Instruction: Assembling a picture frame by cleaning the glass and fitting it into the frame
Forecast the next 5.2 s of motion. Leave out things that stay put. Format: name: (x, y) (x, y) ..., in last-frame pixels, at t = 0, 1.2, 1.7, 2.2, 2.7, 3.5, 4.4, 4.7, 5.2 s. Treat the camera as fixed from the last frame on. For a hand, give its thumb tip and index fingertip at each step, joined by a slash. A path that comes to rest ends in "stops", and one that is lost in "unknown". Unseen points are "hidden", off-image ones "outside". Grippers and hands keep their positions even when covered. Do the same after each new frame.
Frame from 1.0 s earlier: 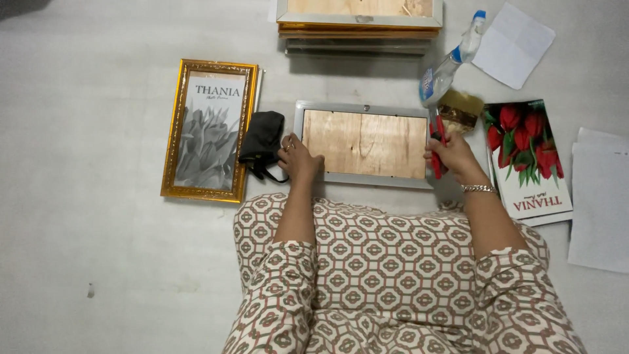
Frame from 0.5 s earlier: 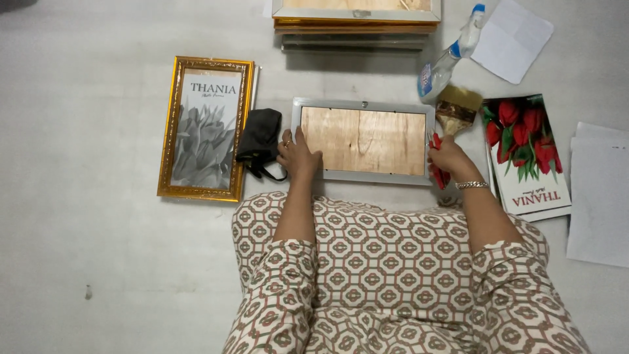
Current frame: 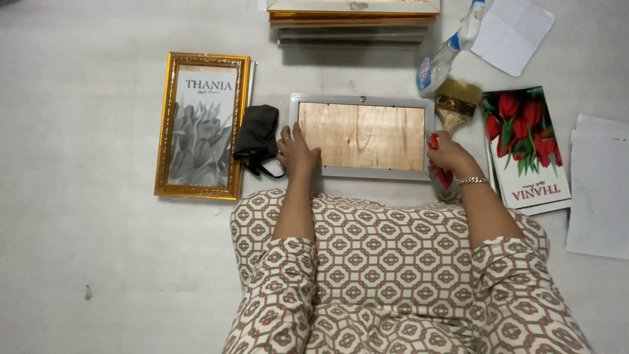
plywood backing board: (362, 137) (362, 137) (363, 136) (363, 134) (370, 128) (355, 106) (351, 56) (347, 63) (347, 63)
red utility knife: (438, 158) (435, 154) (441, 160) (443, 166) (450, 162) (435, 144) (437, 146) (435, 143) (430, 139)
left hand: (318, 151)/(296, 126) (318, 152)/(295, 126) (318, 151)/(295, 125) (319, 148)/(295, 124) (323, 145)/(296, 123) (290, 107)/(289, 97) (275, 38)/(265, 57) (288, 96)/(285, 95) (328, 154)/(303, 128)
right hand: (425, 155)/(434, 137) (427, 132)/(437, 141) (425, 127)/(429, 150) (418, 139)/(427, 148) (425, 132)/(433, 139) (427, 112)/(429, 116) (430, 111)/(434, 112) (430, 125)/(433, 119) (422, 151)/(429, 147)

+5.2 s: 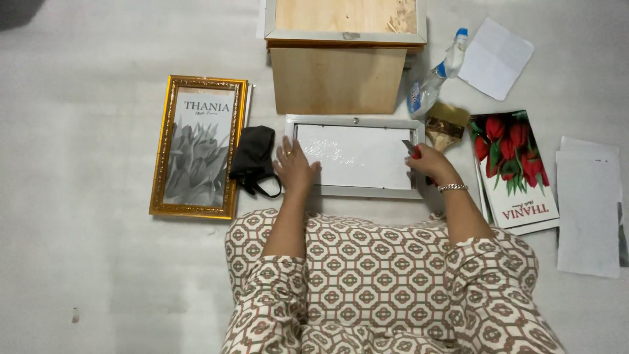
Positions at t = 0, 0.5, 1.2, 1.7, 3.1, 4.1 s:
red utility knife: (415, 151) (368, 166) (514, 133) hidden (447, 138) (421, 177)
clear plastic film: (354, 157) (350, 155) (480, 127) (452, 130) (499, 156) (499, 156)
left hand: (318, 165)/(294, 140) (332, 168)/(331, 163) (303, 147)/(302, 143) (289, 146)/(282, 142) (295, 147)/(285, 143) (301, 166)/(292, 145)
right hand: (408, 163)/(414, 159) (361, 176)/(361, 157) (506, 136)/(515, 132) (469, 141)/(486, 116) (439, 144)/(449, 141) (403, 157)/(406, 160)

